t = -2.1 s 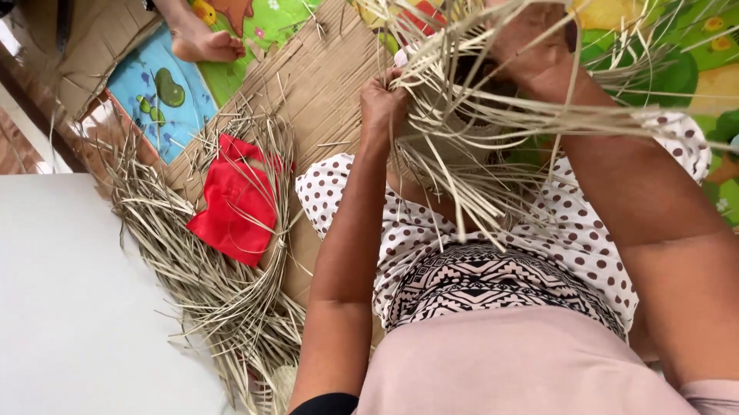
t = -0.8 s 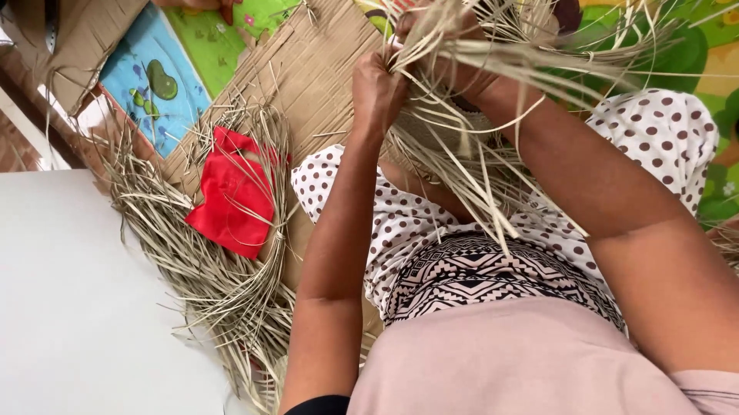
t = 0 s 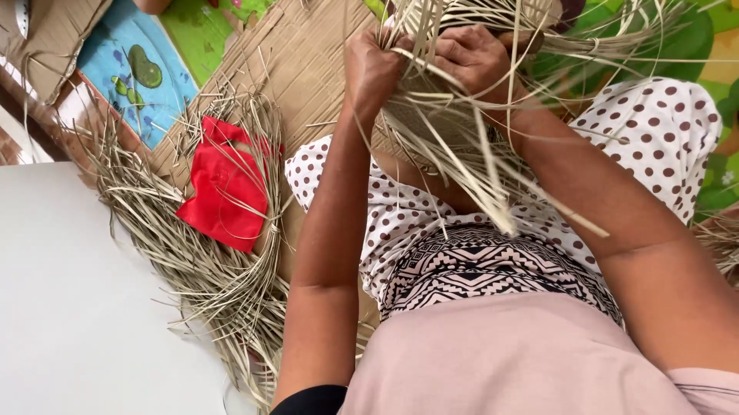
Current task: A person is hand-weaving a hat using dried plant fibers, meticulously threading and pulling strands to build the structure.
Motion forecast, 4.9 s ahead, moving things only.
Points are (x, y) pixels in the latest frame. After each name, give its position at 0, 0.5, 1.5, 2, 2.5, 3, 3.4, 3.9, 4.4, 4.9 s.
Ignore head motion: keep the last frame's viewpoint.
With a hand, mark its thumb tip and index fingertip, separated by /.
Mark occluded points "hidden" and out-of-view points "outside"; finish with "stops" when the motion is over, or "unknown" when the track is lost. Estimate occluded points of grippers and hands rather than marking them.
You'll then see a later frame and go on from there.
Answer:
partly woven straw hat with loose fiber ends: (439, 86) (450, 89) (448, 88) (441, 86) (442, 84) (445, 85) (444, 86) (443, 82) (439, 80) (450, 77)
left hand: (410, 44)/(407, 51) (418, 43)/(418, 32) (412, 41)/(415, 43) (410, 34)/(414, 32) (416, 34)/(409, 39) (422, 30)/(409, 31) (416, 33)/(413, 33) (408, 32)/(402, 37) (411, 35)/(409, 34) (412, 24)/(406, 25)
right hand: (425, 58)/(418, 49) (423, 24)/(422, 23) (429, 22)/(430, 20) (432, 45)/(428, 44) (441, 48)/(432, 43) (430, 30)/(424, 25) (420, 32)/(421, 25) (442, 42)/(436, 37) (427, 31)/(421, 32) (457, 144)/(456, 148)

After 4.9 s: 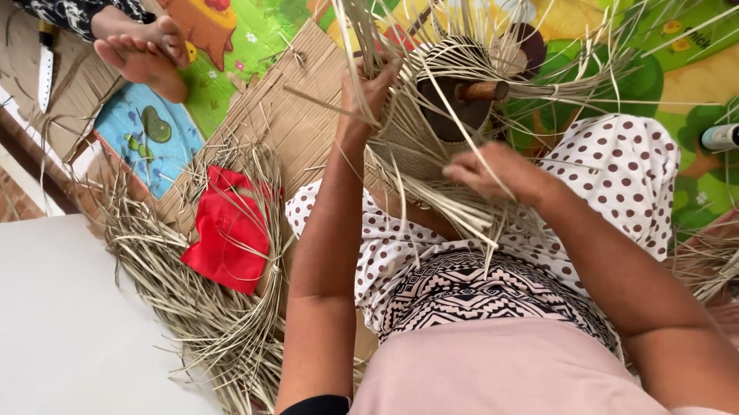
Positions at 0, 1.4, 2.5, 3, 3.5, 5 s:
partly woven straw hat with loose fiber ends: (436, 110) (445, 105) (453, 96) (440, 114) (435, 109) (428, 120)
left hand: (398, 65)/(393, 66) (413, 69)/(399, 80) (410, 66)/(397, 69) (414, 83)/(394, 92) (407, 72)/(389, 79) (340, 158)/(336, 143)
right hand: (447, 169)/(447, 173) (507, 172)/(503, 159) unknown

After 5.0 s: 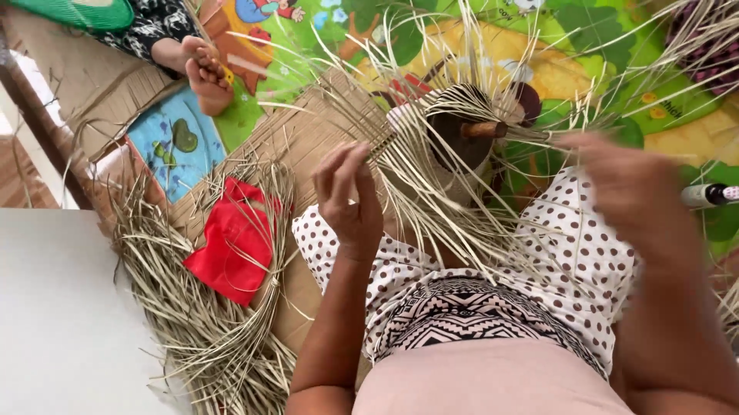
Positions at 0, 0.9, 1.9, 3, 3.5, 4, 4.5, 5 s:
partly woven straw hat with loose fiber ends: (445, 144) (428, 136) (428, 144) (433, 138) (431, 132) (437, 137) (430, 134) (428, 136)
left hand: (368, 162)/(367, 148) (302, 184)/(307, 186) (375, 148)/(374, 152) (366, 153)/(370, 146) (373, 142)/(372, 140) (374, 147)/(372, 146) (372, 150)/(373, 145) (370, 152)/(369, 149)

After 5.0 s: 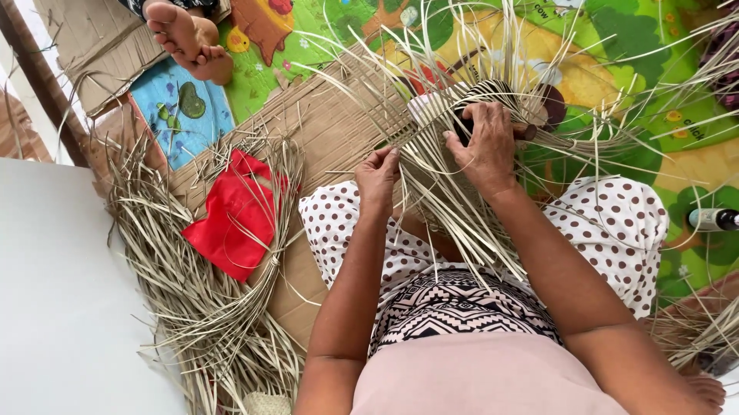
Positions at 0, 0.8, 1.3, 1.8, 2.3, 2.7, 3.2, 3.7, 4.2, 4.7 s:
left hand: (394, 152)/(393, 149) (393, 153)/(391, 151) (398, 150)/(397, 147) (397, 157)/(401, 150) (401, 148)/(407, 148) (406, 148)/(406, 141) (406, 154)/(408, 148) (407, 148)/(410, 145) (416, 148)/(416, 147) (417, 144)/(421, 150)
right hand: (447, 138)/(466, 117) (445, 142)/(448, 120) (432, 148)/(423, 126) (399, 140)/(400, 141) (409, 147)/(405, 150) (404, 141)/(404, 137) (384, 122)/(385, 124) (414, 154)/(411, 149) (398, 132)/(399, 124) (420, 154)/(415, 154)

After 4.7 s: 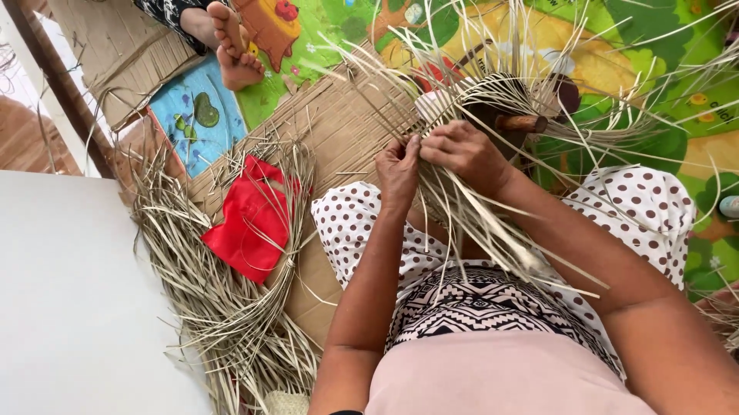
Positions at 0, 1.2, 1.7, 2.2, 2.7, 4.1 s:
left hand: (417, 138)/(422, 144) (422, 133)/(424, 141) (423, 126)/(425, 134) (428, 132)/(429, 147) (428, 132)/(433, 140) (434, 122)/(435, 124)
right hand: (421, 148)/(415, 148) (425, 135)/(429, 132) (420, 129)/(425, 123) (402, 104)/(405, 102) (439, 136)/(435, 138) (435, 124)/(434, 118)

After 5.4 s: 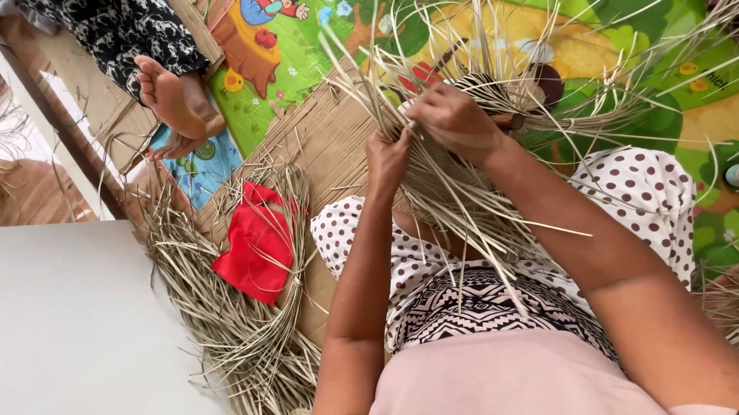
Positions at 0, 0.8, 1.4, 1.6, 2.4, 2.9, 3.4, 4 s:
short greenish fiber strip: hidden hidden hidden hidden (592, 272) (589, 254) (576, 237) (510, 220)
left hand: (412, 128)/(414, 134) (411, 122)/(411, 122) (416, 120)/(414, 122) (417, 121)/(414, 122) (556, 239)/(569, 219) (547, 239)/(556, 233) (547, 235)/(552, 232) (504, 242)/(494, 215)
right hand: (416, 111)/(411, 112) (428, 128)/(428, 142) (425, 145)/(423, 147) (449, 176)/(442, 173) (598, 277)/(586, 271) (608, 272)/(597, 261) (598, 250)/(593, 241) (534, 215)/(533, 207)

